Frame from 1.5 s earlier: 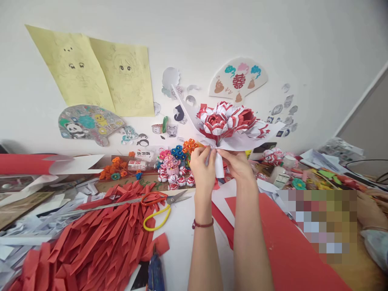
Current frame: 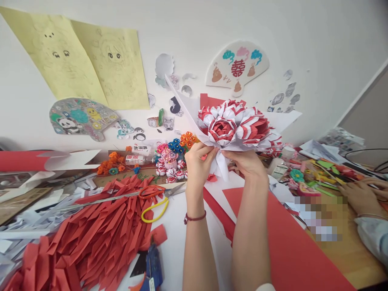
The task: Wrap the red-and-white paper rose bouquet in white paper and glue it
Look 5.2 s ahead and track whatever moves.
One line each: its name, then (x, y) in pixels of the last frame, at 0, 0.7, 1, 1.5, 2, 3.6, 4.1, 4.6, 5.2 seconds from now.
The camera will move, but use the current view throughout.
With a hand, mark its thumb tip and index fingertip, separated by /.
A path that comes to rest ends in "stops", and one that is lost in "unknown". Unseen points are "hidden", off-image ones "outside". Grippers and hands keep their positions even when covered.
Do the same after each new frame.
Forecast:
red-and-white paper rose bouquet in white wrapping: (230, 132) (230, 129) (229, 129) (224, 132) (222, 134) (214, 138) (213, 139) (213, 139) (207, 137)
left hand: (218, 148)/(220, 151) (208, 152)/(219, 143) (202, 152)/(210, 144) (206, 152)/(209, 150) (213, 151)/(210, 149) (204, 153)/(204, 155) (203, 154)/(204, 155) (205, 153)/(205, 153) (200, 152)/(199, 151)
right hand: (221, 153)/(227, 137) (220, 145)/(228, 129) (218, 145)/(224, 133) (218, 147)/(222, 136) (215, 150)/(218, 141) (206, 156)/(209, 144) (207, 156)/(208, 144) (209, 156)/(210, 150) (202, 154)/(201, 146)

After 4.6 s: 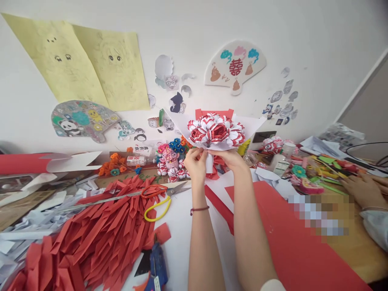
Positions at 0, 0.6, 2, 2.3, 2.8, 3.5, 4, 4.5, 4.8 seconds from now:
red-and-white paper rose bouquet in white wrapping: (215, 136) (209, 134) (211, 134) (212, 133) (213, 132) (208, 132) (208, 132) (209, 131) (209, 129)
right hand: (212, 152)/(212, 146) (205, 150)/(203, 143) (225, 140)/(219, 139) (221, 143)/(215, 139) (219, 143)/(211, 140) (230, 149)/(229, 149) (223, 145)/(222, 144) (215, 142)/(219, 144) (215, 140)/(220, 144)

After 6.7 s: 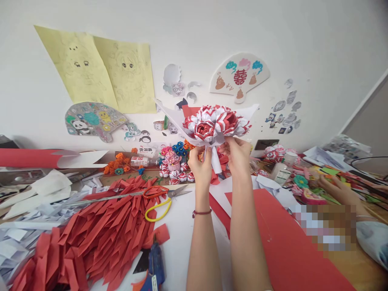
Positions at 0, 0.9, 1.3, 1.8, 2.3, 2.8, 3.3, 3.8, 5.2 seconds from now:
red-and-white paper rose bouquet in white wrapping: (215, 131) (215, 140) (217, 142) (218, 130) (221, 128) (216, 131) (218, 127) (222, 126) (223, 127)
left hand: (209, 148)/(207, 148) (210, 155)/(209, 155) (209, 156)/(209, 157) (213, 149)/(211, 151) (215, 147)/(212, 148) (209, 148)/(209, 149) (210, 146)/(209, 148) (212, 145)/(212, 146) (214, 145)/(213, 146)
right hand: (225, 137)/(226, 142) (222, 156)/(227, 147) (229, 158)/(238, 146) (224, 144)/(223, 144) (229, 139)/(229, 140) (220, 153)/(219, 148) (215, 151)/(213, 154) (217, 147)/(216, 152) (218, 147)/(212, 146)

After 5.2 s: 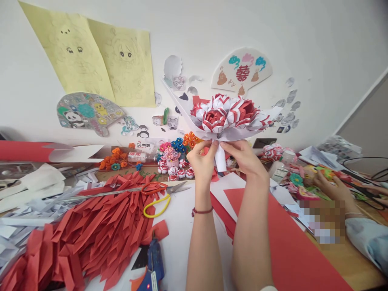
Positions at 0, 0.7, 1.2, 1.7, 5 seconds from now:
red-and-white paper rose bouquet in white wrapping: (227, 123) (228, 123) (227, 125) (217, 128) (218, 135)
left hand: (216, 141)/(215, 142) (218, 142)/(216, 143) (215, 143)/(214, 144) (204, 148)/(206, 148) (210, 151)/(207, 147)
right hand: (221, 143)/(214, 142) (221, 143)/(217, 140) (219, 146)/(217, 144) (209, 146)/(212, 143) (209, 148)/(213, 136)

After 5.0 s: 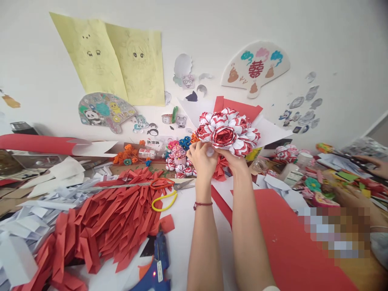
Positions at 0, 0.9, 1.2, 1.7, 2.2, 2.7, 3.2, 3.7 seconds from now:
red-and-white paper rose bouquet in white wrapping: (227, 134) (240, 125) (247, 124) (248, 119) (243, 121) (229, 129) (225, 132) (226, 131)
left hand: (217, 150)/(214, 146) (215, 151)/(215, 146) (214, 149)/(214, 142) (224, 166)/(221, 166) (214, 170)/(215, 173) (209, 146)/(210, 144) (208, 147)/(206, 147) (210, 148)/(209, 150)
right hand: (217, 147)/(221, 136) (225, 141)/(228, 132) (231, 136)/(233, 132) (230, 135)/(239, 126) (224, 137)/(239, 122) (214, 145)/(222, 133) unknown

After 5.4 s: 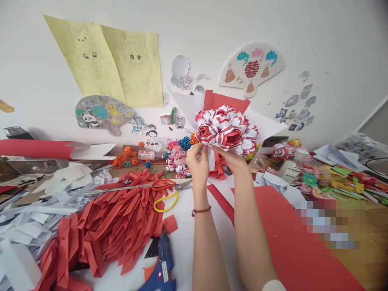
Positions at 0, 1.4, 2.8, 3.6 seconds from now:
red-and-white paper rose bouquet in white wrapping: (224, 132) (231, 132) (212, 157) (206, 169)
left hand: (205, 147)/(207, 147) (210, 148)/(213, 148) (155, 288)/(165, 278) outside
right hand: (212, 146)/(215, 132) (217, 150)/(216, 135) (203, 178)/(201, 176) (196, 186)/(200, 184)

